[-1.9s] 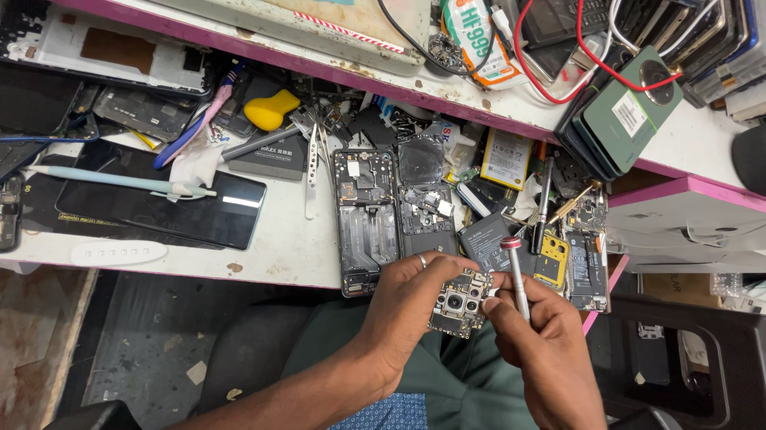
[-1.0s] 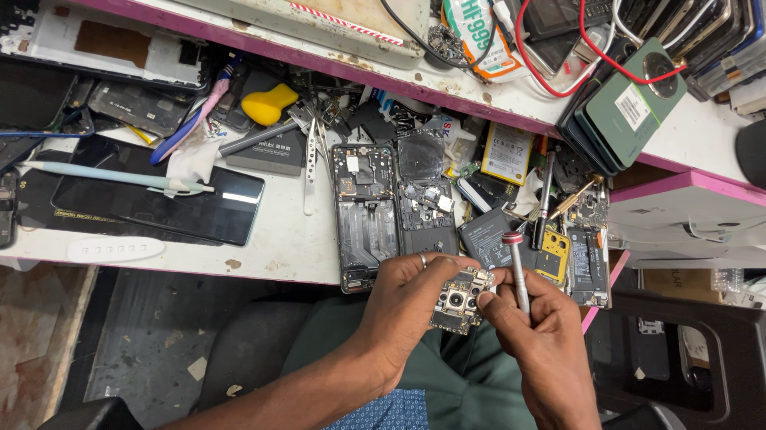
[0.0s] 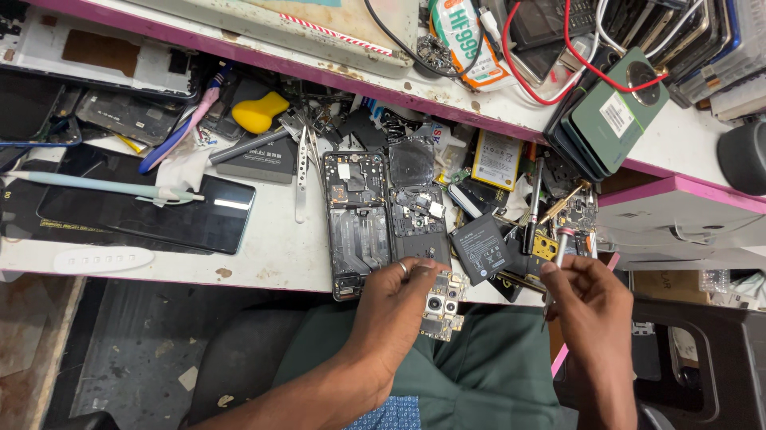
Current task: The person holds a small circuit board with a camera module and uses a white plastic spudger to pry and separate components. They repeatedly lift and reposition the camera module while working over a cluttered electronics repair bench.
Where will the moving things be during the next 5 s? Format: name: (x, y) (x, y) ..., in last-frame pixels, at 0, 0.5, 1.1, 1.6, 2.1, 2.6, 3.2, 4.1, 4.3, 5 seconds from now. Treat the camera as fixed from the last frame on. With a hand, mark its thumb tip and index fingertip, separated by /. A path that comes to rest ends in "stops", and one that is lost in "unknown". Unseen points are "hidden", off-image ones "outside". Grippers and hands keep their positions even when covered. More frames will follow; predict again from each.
small phone circuit board: (443, 306) (456, 350) (428, 365) (391, 345) (387, 342) (385, 341) (389, 350) (404, 365) (405, 368) (377, 330)
silver screwdriver with red cap: (560, 253) (537, 241) (507, 225) stops
gray phone back cover with loose screws: (418, 217) (418, 217) (418, 217) (401, 239) (408, 251) (411, 256) (410, 254) (411, 257) (413, 250) (352, 217)
multi-lens camera module: (440, 305) (455, 345) (431, 362) (392, 341) (390, 338) (389, 337) (391, 346) hidden hidden hidden
left hand: (430, 266)/(453, 281) (459, 304)/(472, 325) (413, 316)/(425, 338) (352, 281)/(380, 314) (346, 290)/(380, 312) (347, 283)/(379, 311) (365, 290)/(389, 316) (402, 317)/(406, 319) (404, 311)/(409, 312) (364, 273)/(373, 269)
right hand: (548, 265)/(552, 261) (521, 214)/(536, 212) (481, 307)/(478, 318) (462, 311)/(463, 300) (471, 320)/(473, 307) (471, 326)/(472, 313) (462, 328)/(464, 314) (464, 327)/(465, 312) (473, 324)/(473, 309) (471, 242)/(472, 229)

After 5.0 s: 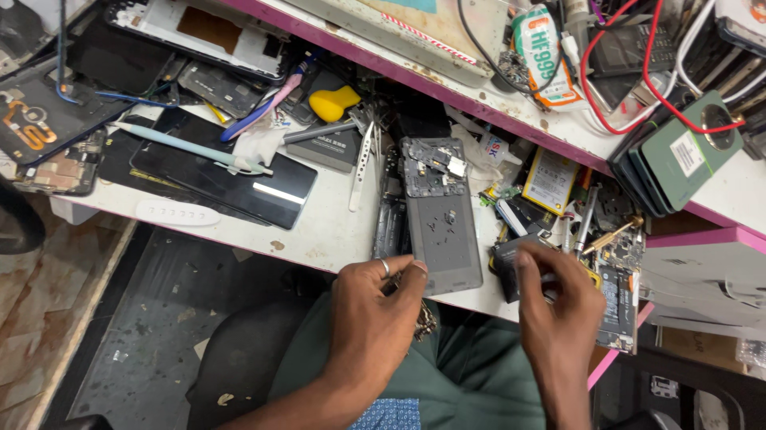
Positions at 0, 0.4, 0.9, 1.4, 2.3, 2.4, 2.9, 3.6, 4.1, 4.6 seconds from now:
small phone circuit board: (425, 320) (428, 327) (434, 355) (436, 365) (436, 364) (438, 363) (443, 358) (461, 336) (466, 320) (468, 330)
gray phone back cover with loose screws: (439, 207) (440, 213) (451, 239) (465, 255) (463, 246) (462, 247) (460, 245) stops
small flat whitish pry tool: hidden hidden (532, 244) hidden hidden hidden hidden (547, 326) (511, 293) (500, 300)
multi-lens camera module: hidden hidden hidden hidden hidden hidden hidden (462, 334) (472, 317) (469, 327)
tiny camera component: hidden hidden hidden hidden hidden hidden hidden (473, 317) (482, 303) (482, 314)
left hand: (422, 265)/(427, 264) (424, 271)/(426, 273) (433, 297)/(432, 304) (442, 311)/(443, 314) (442, 307)/(429, 308) (444, 306)/(428, 320) (445, 307)/(437, 334) (454, 306)/(459, 303) (467, 294)/(475, 289) (468, 300)/(479, 292)
right hand: (522, 256)/(524, 245) (481, 242)/(482, 204) (531, 238)/(529, 231) (500, 339)/(479, 341) (486, 322)/(480, 350) (484, 320)/(478, 349) (480, 320)/(465, 334) (547, 338)/(558, 299) (523, 306)/(521, 287) (515, 308)/(509, 284)

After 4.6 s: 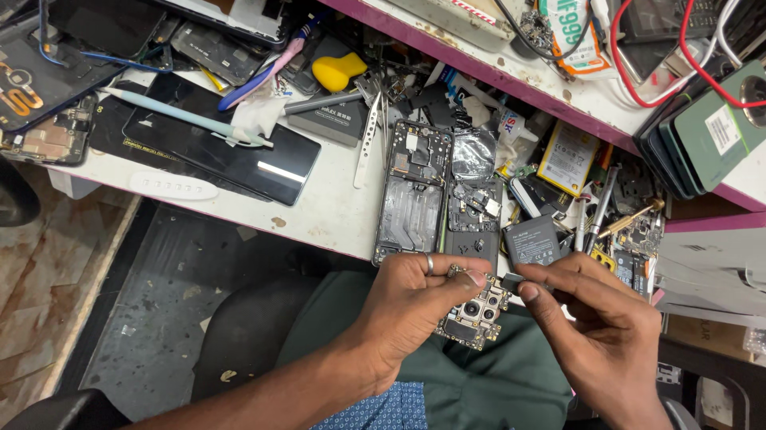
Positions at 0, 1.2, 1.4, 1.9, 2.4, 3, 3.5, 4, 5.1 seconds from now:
small phone circuit board: (478, 313) (484, 317) (483, 314) (473, 312) (465, 317) (447, 320) (452, 296) (472, 282) (495, 304)
small flat whitish pry tool: (512, 283) (519, 292) (535, 280) (533, 287) (531, 293) (530, 286) (529, 280) (516, 303) (527, 303)
multi-lens camera module: (479, 311) (485, 318) (486, 314) (478, 312) (467, 314) (447, 320) (456, 292) (476, 276) (499, 297)
tiny camera component: (494, 296) (503, 305) (502, 301) (495, 294) (501, 293) (481, 278) (480, 244) stops
left hand: (479, 282)/(490, 274) (492, 288)/(497, 280) (491, 282)/(499, 277) (480, 279)/(489, 275) (467, 280)/(476, 278) (448, 290)/(456, 290) (446, 265)/(455, 263) (455, 262)/(453, 255) (493, 272)/(512, 277)
right hand: (528, 292)/(523, 266) (536, 300)/(522, 282) (554, 281)/(538, 275) (507, 319)/(507, 294) (515, 303)/(520, 295) (493, 281)/(492, 277) (532, 287)/(516, 265) (529, 296)/(521, 294) (532, 308)/(537, 289)

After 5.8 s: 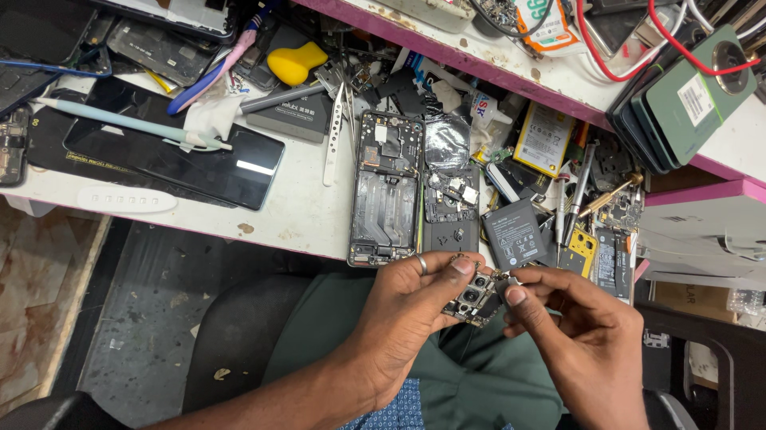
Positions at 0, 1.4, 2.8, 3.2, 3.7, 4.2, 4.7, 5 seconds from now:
small phone circuit board: (478, 296) (471, 301) (473, 303) (473, 303) (473, 302) (470, 303) (466, 286) (459, 270)
small flat whitish pry tool: (509, 290) (508, 300) (510, 302) (510, 300) (514, 297) (518, 295) (508, 283) (488, 290)
multi-lens camera module: (475, 289) (482, 296) (483, 298) (482, 297) (481, 295) (481, 289) (468, 278) (458, 264)
left hand: (467, 263)/(486, 271) (493, 313)/(489, 282) (495, 319)/(494, 288) (498, 321)/(490, 285) (493, 313)/(491, 286) (489, 298)/(488, 281) (467, 284)/(477, 265) (452, 271)/(454, 242)
right hand: (517, 297)/(517, 278) (520, 301)/(518, 288) (524, 303)/(519, 292) (524, 303)/(521, 292) (530, 298)/(525, 285) (532, 295)/(529, 282) (522, 300)/(524, 273) (502, 303)/(505, 284)

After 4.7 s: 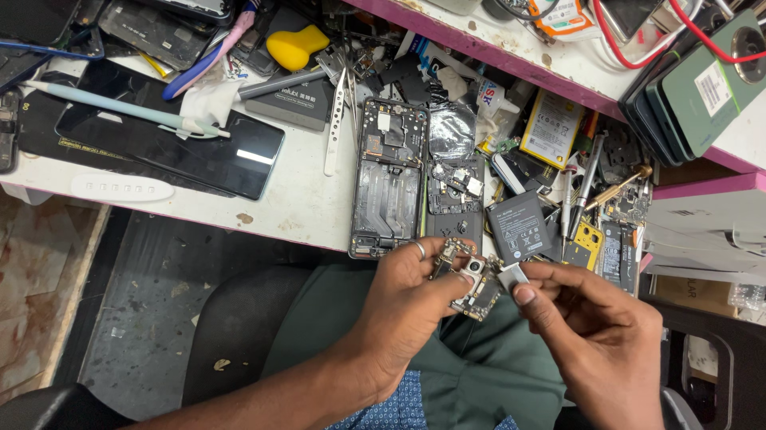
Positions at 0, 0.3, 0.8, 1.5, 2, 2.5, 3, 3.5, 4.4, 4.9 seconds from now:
small phone circuit board: (469, 281) (462, 264) (466, 265) (471, 266) (468, 266) (465, 261) (464, 260) (461, 259) (487, 277) (518, 288)
small flat whitish pry tool: (512, 278) (491, 285) (498, 283) (502, 282) (503, 282) (498, 287) (494, 291) (502, 290) (540, 310) (562, 321)
multi-lens camera module: (472, 272) (461, 258) (469, 265) (474, 266) (470, 265) (468, 261) (465, 259) (462, 259) (488, 279) (518, 294)
left hand: (470, 278)/(480, 260) (455, 265)/(458, 236) (459, 261)/(460, 234) (461, 249)/(486, 245) (458, 246)/(485, 249) (454, 243)/(482, 237) (452, 244)/(476, 238) (450, 239)/(472, 240) (481, 259)/(500, 271) (515, 266)/(538, 280)
right hand: (526, 296)/(529, 268) (505, 299)/(508, 279) (513, 295)/(518, 276) (520, 291)/(520, 273) (525, 290)/(518, 271) (516, 297)/(517, 283) (508, 299)/(508, 285) (522, 295)/(517, 270) (494, 315)/(503, 297) (524, 320)/(518, 318)

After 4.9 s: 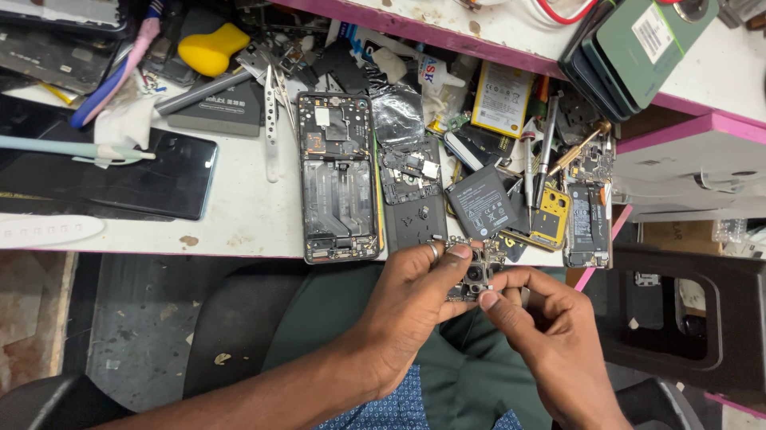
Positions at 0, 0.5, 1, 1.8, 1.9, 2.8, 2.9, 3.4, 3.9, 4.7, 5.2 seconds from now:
small phone circuit board: (470, 270) (468, 270) (443, 271) (391, 280) (382, 282) (329, 276) stops
small flat whitish pry tool: (524, 295) (521, 290) (507, 284) (474, 278) (472, 274) hidden hidden hidden hidden hidden hidden
multi-lens camera module: (475, 275) (473, 275) (459, 276) (423, 277) (422, 271) (408, 229) (408, 233) (412, 236) (414, 231) (409, 245) (409, 245)
left hand: (462, 249)/(492, 258) (462, 254)/(486, 262) (442, 253)/(453, 266) (388, 261)/(407, 271) (377, 262)/(396, 271) (287, 244)/(334, 272) stops
right hand: (486, 299)/(483, 297) (485, 293)/(482, 290) (478, 289)/(479, 289) (445, 287)/(446, 289) (446, 283)/(445, 287) (425, 225)/(423, 228) (422, 229)/(419, 231) (419, 226)/(417, 227) (436, 229)/(437, 226) (426, 246)/(415, 238) (429, 237)/(417, 228)

